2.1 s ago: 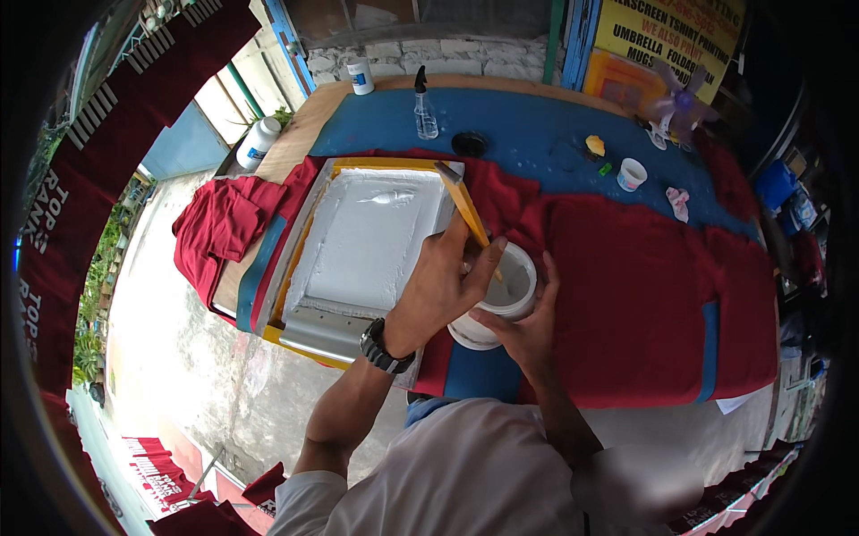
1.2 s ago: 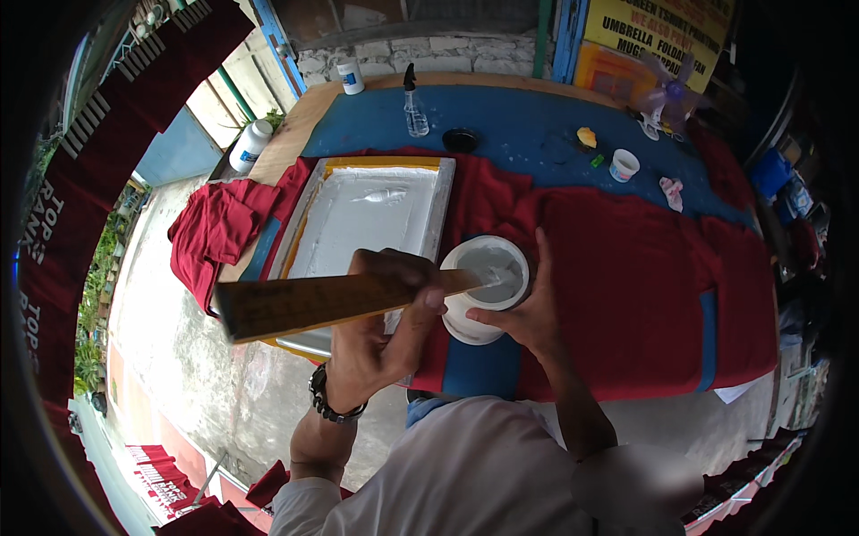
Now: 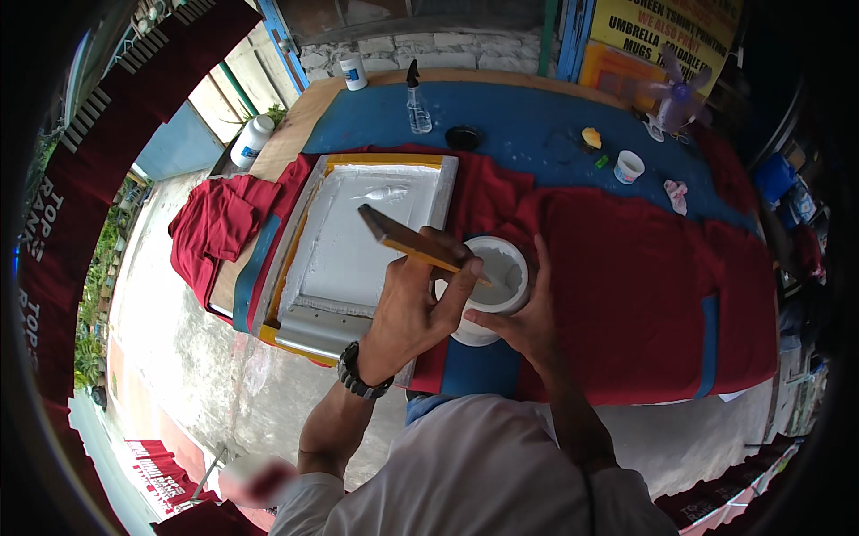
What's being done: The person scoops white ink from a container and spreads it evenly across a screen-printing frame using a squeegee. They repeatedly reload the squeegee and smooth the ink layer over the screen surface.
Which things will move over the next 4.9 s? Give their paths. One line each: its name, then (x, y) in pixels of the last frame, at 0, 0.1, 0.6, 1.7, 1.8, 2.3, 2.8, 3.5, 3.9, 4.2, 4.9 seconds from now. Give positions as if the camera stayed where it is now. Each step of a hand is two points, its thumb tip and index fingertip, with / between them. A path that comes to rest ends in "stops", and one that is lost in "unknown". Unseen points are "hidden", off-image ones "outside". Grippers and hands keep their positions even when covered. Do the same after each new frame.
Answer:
yellow wooden ruler: (424, 248) (454, 234) (332, 313) (354, 271) (326, 321) (327, 326) (358, 351) (344, 281) (343, 309) (427, 234) (332, 228)
left hand: (471, 269)/(459, 254) (486, 257)/(473, 245) (368, 311)/(340, 285) (424, 273)/(406, 254) (355, 312)/(338, 289) (322, 339)/(307, 310) (375, 373)/(324, 347) (409, 278)/(397, 263) (348, 317)/(328, 292) (472, 245)/(457, 236) (419, 211)/(379, 203)
right hand: (468, 316)/(536, 236) (467, 312)/(538, 240) (465, 305)/(540, 239) (475, 319)/(519, 214) (473, 317)/(517, 216) (474, 318)/(516, 221) (469, 318)/(521, 225) (461, 316)/(535, 233) (471, 319)/(522, 216) stops

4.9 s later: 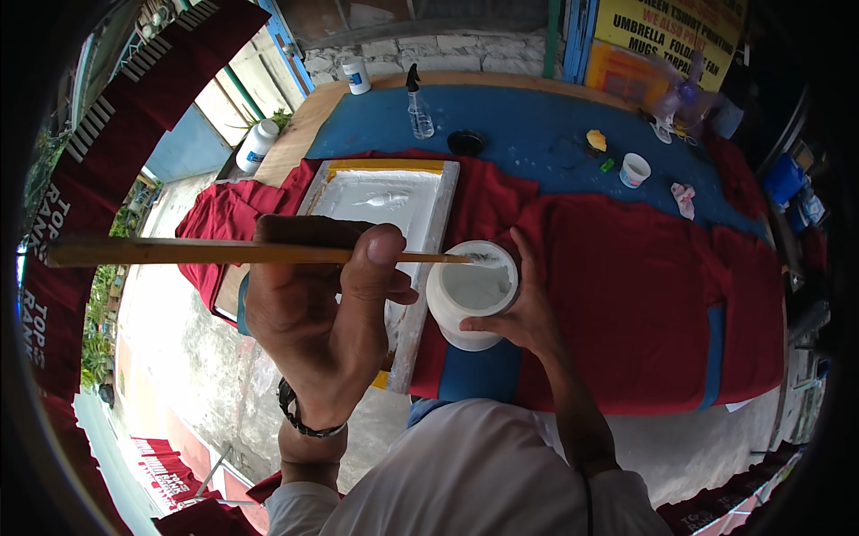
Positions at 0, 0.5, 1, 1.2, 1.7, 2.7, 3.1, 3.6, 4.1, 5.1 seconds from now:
yellow wooden ruler: (302, 255) (313, 325) (310, 335) (309, 346) (428, 244) (333, 364) (397, 250) (309, 348) (426, 231) (428, 216)
left hand: (386, 237)/(350, 227) (356, 330)/(328, 292) (327, 347)/(312, 311) (330, 352)/(302, 323) (464, 268)/(456, 261) (379, 367)/(348, 345) (447, 272)/(440, 260) (356, 346)/(328, 325) (465, 260)/(447, 246) (464, 246)/(444, 233)

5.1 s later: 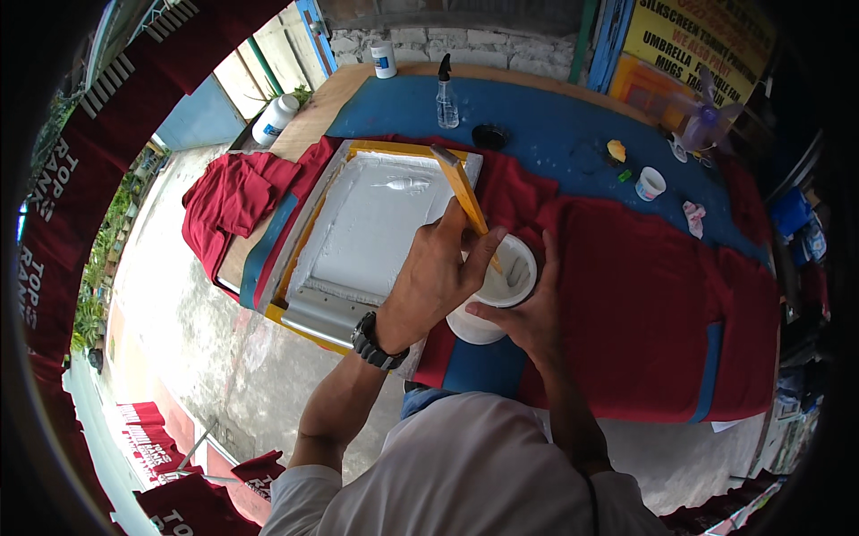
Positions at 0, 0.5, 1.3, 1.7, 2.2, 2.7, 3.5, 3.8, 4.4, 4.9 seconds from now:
yellow wooden ruler: (466, 201) (338, 350) (366, 263) (358, 365) (447, 216) (335, 355) (346, 280) (345, 359) (469, 209) (460, 197)
left hand: (498, 233)/(479, 219) (404, 341)/(375, 318) (453, 277)/(437, 254) (418, 356)/(376, 337) (482, 240)/(465, 228) (368, 359)/(328, 326) (428, 281)/(416, 263) (399, 354)/(360, 332) (497, 236)/(471, 225) (493, 213)/(469, 228)
right hand: (469, 310)/(543, 233) (483, 319)/(530, 208) (466, 307)/(542, 234) (465, 307)/(540, 233) (467, 311)/(536, 224) (472, 313)/(529, 217) (459, 303)/(534, 236) stops

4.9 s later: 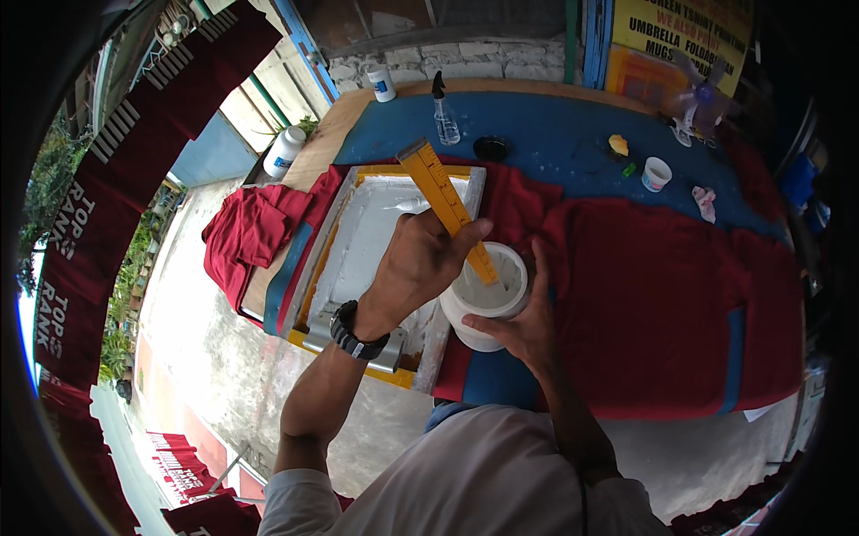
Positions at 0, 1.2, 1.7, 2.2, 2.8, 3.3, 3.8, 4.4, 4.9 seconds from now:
yellow wooden ruler: (454, 214) (420, 312) (404, 296) (408, 332) (370, 349) (415, 323) (419, 322) (414, 320) (441, 282)
large white ink jar: (485, 296) (524, 314) (499, 325) (498, 330) (504, 325) (498, 320) stops
left hand: (485, 227)/(466, 243) (400, 352)/(410, 314) (397, 330)/(423, 301) (397, 365)/(432, 328) (420, 357)/(447, 317) (426, 348)/(462, 320) (426, 355)/(460, 322) (439, 348)/(451, 323) (446, 300)/(465, 289)
right hand: (465, 323)/(534, 243) (511, 363)/(557, 255) (484, 369)/(509, 278) (481, 378)/(500, 293) (491, 370)/(508, 281) (492, 365)/(516, 272) (495, 364)/(523, 270) (492, 365)/(514, 274) (492, 363)/(523, 265)

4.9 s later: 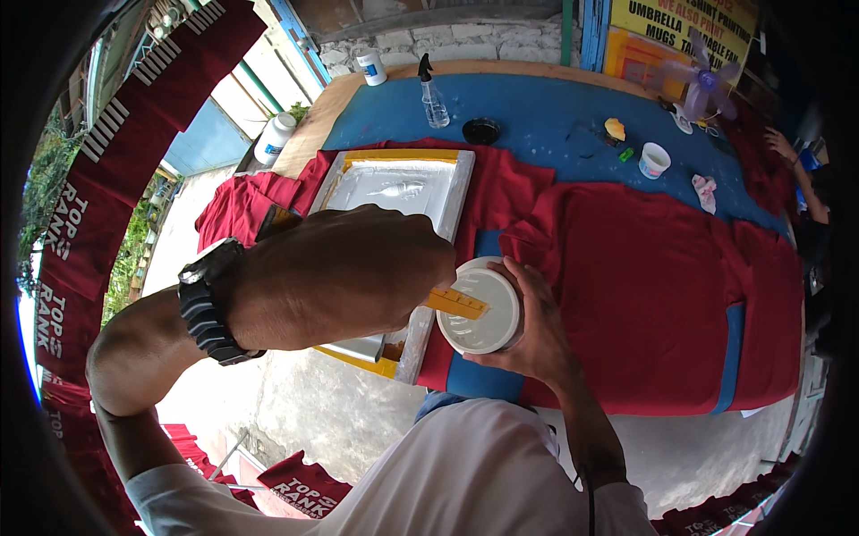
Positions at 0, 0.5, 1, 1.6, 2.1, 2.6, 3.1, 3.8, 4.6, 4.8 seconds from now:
yellow wooden ruler: (396, 279) (440, 231) (432, 192) (503, 42) (518, 38) stops
large white ink jar: (482, 306) (503, 293) (513, 287) (539, 157) (538, 111) stops
small white plastic cup: (654, 161) (654, 161) (654, 161) (654, 161) (654, 161) (654, 161) (654, 167) (651, 177) (627, 490) (622, 525)
left hand: (412, 294)/(434, 282) (452, 246)/(465, 243) (486, 231)/(502, 214) (329, 278)/(323, 261) (419, 315)/(419, 304) (452, 308)/(461, 298) (503, 293)/(503, 302) (513, 290)/(508, 300) (518, 279)/(509, 290) (517, 280)/(509, 290)
right hand: (471, 356)/(503, 255) (490, 341)/(535, 237) (491, 317)/(559, 221) (532, 146)/(574, 82) (518, 97)/(556, 58) (587, 133)/(631, 104) (635, 164)/(680, 172) (635, 193)/(673, 150) (612, 508)/(771, 287) (695, 510)/(784, 343)

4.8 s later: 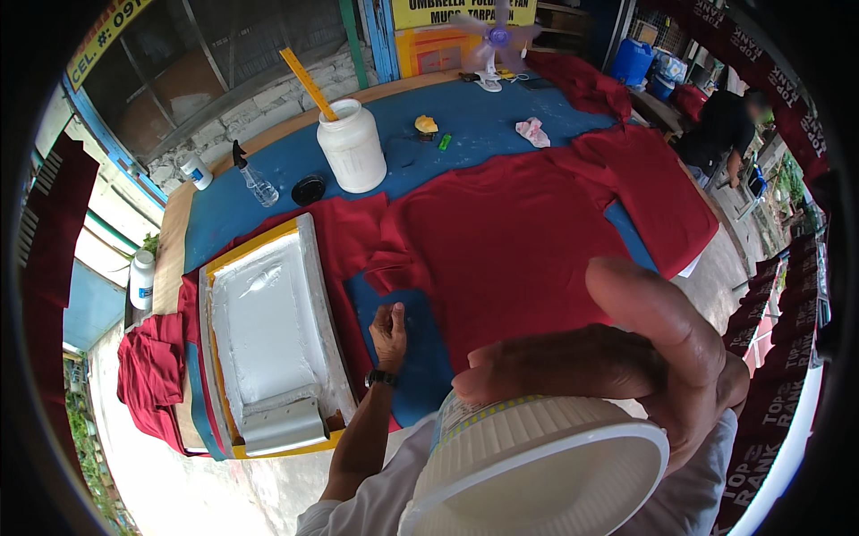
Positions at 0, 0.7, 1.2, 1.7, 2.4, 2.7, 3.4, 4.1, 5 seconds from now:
small white plastic cup: (534, 469) (561, 471) (576, 481) (567, 488) (564, 467) (564, 455) (535, 200) (478, 134) (476, 144)
left hand: (399, 303)/(400, 315) (398, 302)/(396, 316) (401, 303)/(398, 317) (401, 304)/(400, 314) (402, 304)/(399, 316) (402, 305)/(401, 315) (403, 313)/(403, 322) (408, 328)/(401, 331) (325, 216)/(306, 201)
right hand: (582, 434)/(624, 233) (509, 474)/(697, 253) (619, 510)/(637, 294) (592, 505)/(556, 396) (507, 504)/(765, 239) (517, 492)/(725, 250) (559, 271)/(524, 134) (464, 143)/(481, 128) (463, 156)/(490, 134)

